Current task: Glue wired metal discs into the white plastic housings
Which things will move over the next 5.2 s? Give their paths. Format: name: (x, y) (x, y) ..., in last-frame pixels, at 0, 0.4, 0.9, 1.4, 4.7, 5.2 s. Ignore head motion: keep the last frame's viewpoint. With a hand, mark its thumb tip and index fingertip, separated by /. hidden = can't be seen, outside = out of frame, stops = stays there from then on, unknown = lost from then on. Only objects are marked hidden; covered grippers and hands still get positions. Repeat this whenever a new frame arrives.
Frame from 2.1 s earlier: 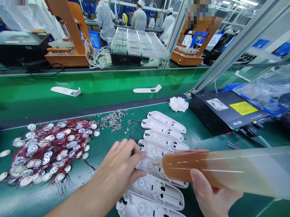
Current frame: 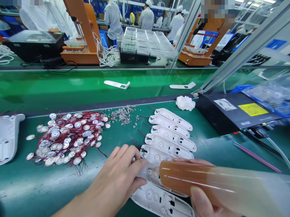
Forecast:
large syringe of amber glue: (224, 187) (224, 189) (225, 188) (227, 186) hidden (238, 137)
left hand: (138, 171)/(148, 163) (138, 172)/(149, 163) (139, 172)/(149, 163) (138, 172)/(149, 164) (135, 190)/(147, 182) unknown

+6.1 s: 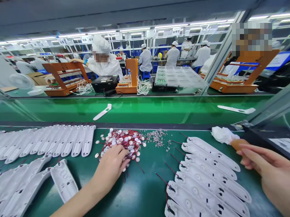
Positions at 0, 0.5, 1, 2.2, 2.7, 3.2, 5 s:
large syringe of amber glue: (254, 156) (274, 175) stops
wired metal disc: hidden (130, 182) (128, 188) (205, 146) (204, 145) stops
wired metal disc: hidden hidden hidden hidden (132, 163) hidden (198, 151)
left hand: (126, 156)/(128, 156) (131, 154)/(137, 156) (129, 150)/(130, 153) unknown
right hand: (243, 147)/(242, 149) (180, 151)/(175, 151) (133, 164)/(136, 142) (208, 145)/(208, 149) (206, 145)/(199, 145) unknown

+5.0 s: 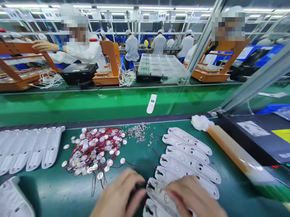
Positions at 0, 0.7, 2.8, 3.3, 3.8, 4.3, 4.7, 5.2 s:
wired metal disc: (167, 198) (183, 156) stops
wired metal disc: hidden (106, 196) (177, 168) stops
left hand: (136, 181)/(141, 181) (121, 155)/(123, 152) (127, 185)/(135, 180) unknown
right hand: (181, 180)/(175, 180) (191, 155)/(188, 157) (189, 167)/(180, 168) unknown

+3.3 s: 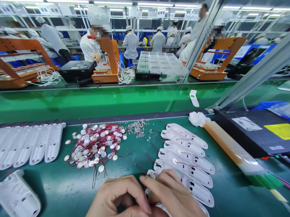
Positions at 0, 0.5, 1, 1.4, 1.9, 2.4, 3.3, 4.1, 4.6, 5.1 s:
wired metal disc: hidden hidden hidden hidden hidden (171, 187) (164, 187) stops
wired metal disc: hidden hidden hidden hidden hidden (101, 168) hidden hidden hidden (164, 212)

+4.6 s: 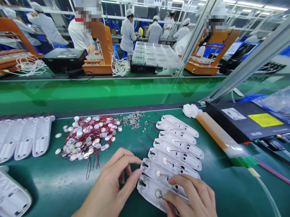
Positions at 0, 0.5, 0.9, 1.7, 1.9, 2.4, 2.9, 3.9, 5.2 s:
white plastic housing: (180, 126) (180, 126) (180, 126) (175, 116) (177, 95) (167, 79) (159, 84) hidden (209, 80)
white plastic housing: (176, 133) (176, 133) (176, 133) (169, 120) (171, 99) (162, 82) (156, 87) hidden (207, 83)
white plastic housing: (181, 145) (181, 145) (177, 138) (174, 136) (178, 115) (171, 93) (165, 94) hidden (209, 88)
white plastic housing: (178, 154) (178, 154) (178, 154) (176, 151) (171, 141) (134, 80) (134, 82) (187, 74) (187, 74)
white plastic housing: (174, 165) (174, 165) (180, 167) (179, 167) (172, 155) (136, 84) (136, 86) (191, 78) (191, 78)
white plastic housing: (163, 175) (163, 175) (177, 184) (171, 177) (165, 166) (137, 97) (138, 93) (196, 82) (196, 82)
wired metal disc: (169, 149) (169, 149) (169, 149) (167, 147) (161, 138) hidden hidden hidden hidden
wired metal disc: (164, 160) (164, 160) (166, 160) (165, 160) (160, 150) hidden hidden hidden hidden
wired metal disc: (158, 173) (158, 173) (159, 172) (160, 172) (154, 162) (130, 102) hidden hidden hidden
white plastic housing: hidden hidden hidden hidden hidden hidden hidden outside (127, 197)
white plastic housing: hidden hidden hidden hidden hidden hidden hidden outside (114, 190)
white plastic housing: hidden hidden hidden hidden hidden hidden hidden outside (109, 200)
white plastic housing: hidden hidden hidden hidden hidden hidden hidden outside (82, 216)
left hand: (138, 168)/(143, 165) (149, 190)/(165, 166) (152, 179)/(157, 166) (156, 181)/(160, 164) (147, 170)/(155, 155) (126, 98)/(125, 92) (131, 91)/(131, 85) outside outside/(102, 202)

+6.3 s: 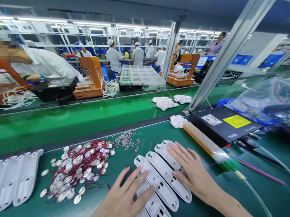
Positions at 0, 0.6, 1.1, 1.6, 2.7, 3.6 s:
white plastic housing: (174, 149) (172, 163) stops
white plastic housing: (169, 157) (166, 170) stops
white plastic housing: (158, 184) (149, 189) (149, 189) (149, 189) (149, 193) (159, 180)
white plastic housing: (154, 204) (138, 200) stops
left hand: (145, 202)/(153, 186) (123, 148)/(124, 150) (122, 145)/(126, 145) (118, 147)/(122, 147) (132, 170)/(135, 173) (123, 143)/(125, 144)
right hand: (171, 168)/(167, 148) (143, 146)/(141, 151) (144, 141)/(141, 144) (140, 140)/(139, 141) (142, 167)/(140, 178) outside

